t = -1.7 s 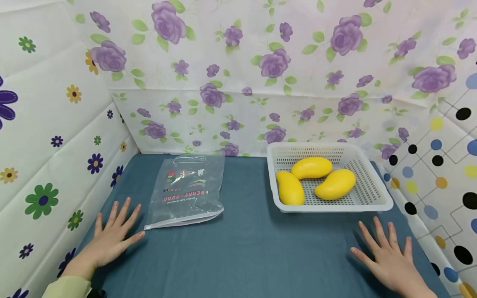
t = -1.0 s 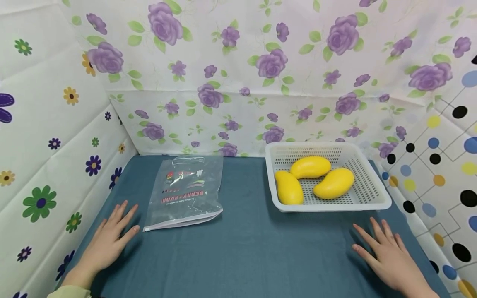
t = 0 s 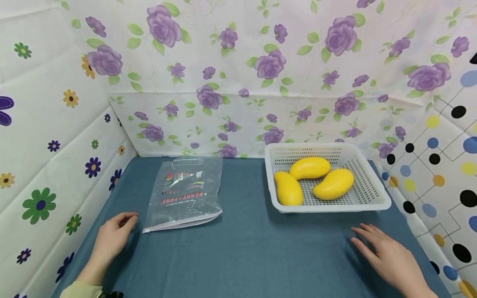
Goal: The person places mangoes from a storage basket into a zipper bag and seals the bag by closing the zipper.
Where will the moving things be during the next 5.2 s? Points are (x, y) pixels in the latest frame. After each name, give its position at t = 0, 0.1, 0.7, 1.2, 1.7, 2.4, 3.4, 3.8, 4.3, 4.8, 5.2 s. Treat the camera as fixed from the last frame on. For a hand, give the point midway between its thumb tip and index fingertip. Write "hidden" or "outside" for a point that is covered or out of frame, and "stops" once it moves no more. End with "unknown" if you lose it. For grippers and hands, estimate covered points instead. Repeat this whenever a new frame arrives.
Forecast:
clear zipper bag with red print: (185, 194) (185, 194) (185, 194) (185, 194) (185, 194) (185, 193) (189, 193) (191, 194) (192, 195) (195, 194) (198, 193)
left hand: (137, 213) (137, 212) (142, 210) (146, 214) (149, 214) (151, 216) (152, 210) (155, 208) (159, 216) (164, 213) (168, 214)
right hand: (344, 233) (344, 233) (340, 234) (339, 237) (338, 238) (338, 239) (336, 239) (335, 239) (333, 237) (330, 235) (326, 233)

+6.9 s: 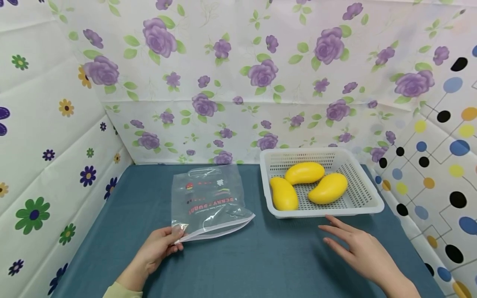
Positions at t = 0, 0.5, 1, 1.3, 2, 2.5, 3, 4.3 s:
clear zipper bag with red print: (209, 202) (213, 201) (217, 201) (219, 201) (216, 200) (217, 199) stops
left hand: (185, 229) (188, 226) (193, 226) (193, 226) (187, 223) (190, 227) (190, 223) (192, 219)
right hand: (315, 232) (312, 231) (309, 229) (306, 228) (300, 226) (299, 225) (297, 224) (293, 212)

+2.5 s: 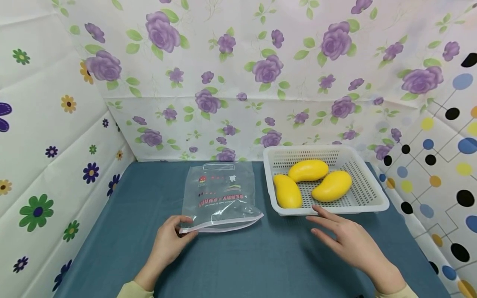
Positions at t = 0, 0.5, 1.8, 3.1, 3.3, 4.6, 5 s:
right hand: (304, 224) (301, 222) (297, 210) (291, 191) (291, 191) (279, 185) (279, 185)

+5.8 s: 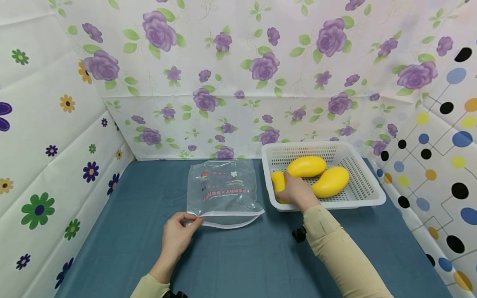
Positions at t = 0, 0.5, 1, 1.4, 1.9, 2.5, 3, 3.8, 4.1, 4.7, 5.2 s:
yellow mango: (284, 188) (283, 188) (283, 186) (283, 185) (283, 184) (284, 180) (286, 176) (285, 172) (283, 173) (278, 181) (272, 186)
right hand: (277, 181) (278, 183) (278, 182) (278, 181) (277, 180) (280, 177) (282, 174) (283, 172) (281, 173) (277, 181) (270, 186)

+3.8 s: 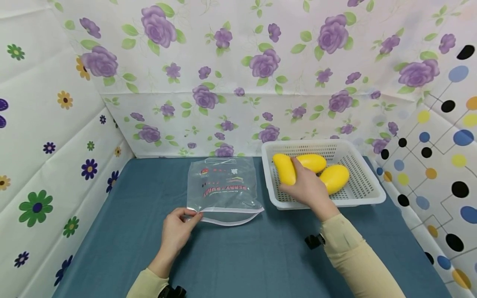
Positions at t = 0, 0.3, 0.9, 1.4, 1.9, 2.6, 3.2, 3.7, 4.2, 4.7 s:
yellow mango: (285, 171) (284, 171) (278, 179) (272, 184) (251, 207) (232, 228) (227, 226) stops
right hand: (283, 170) (281, 172) (277, 179) (270, 185) (250, 208) (231, 228) (227, 226) (228, 223) stops

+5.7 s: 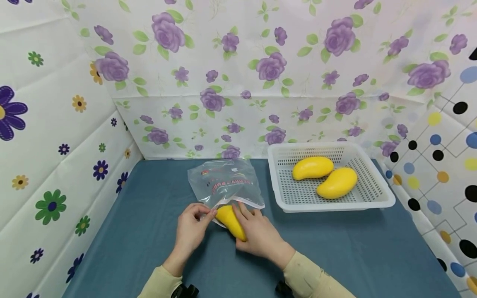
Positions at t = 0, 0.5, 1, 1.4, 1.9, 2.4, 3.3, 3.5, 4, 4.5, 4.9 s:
yellow mango: (233, 221) (232, 216) (226, 208) (227, 207) (230, 205) (231, 205) (229, 185) (228, 180) (229, 175) (230, 172) (228, 170)
left hand: (213, 211) (214, 213) (210, 217) (210, 217) (211, 216) (210, 217) (209, 217) (209, 217) (209, 217) (209, 218) (206, 220)
right hand: (232, 220) (232, 216) (225, 212) (227, 213) (227, 224) (227, 229) (223, 203) (222, 197) (224, 194) (224, 187) (223, 185)

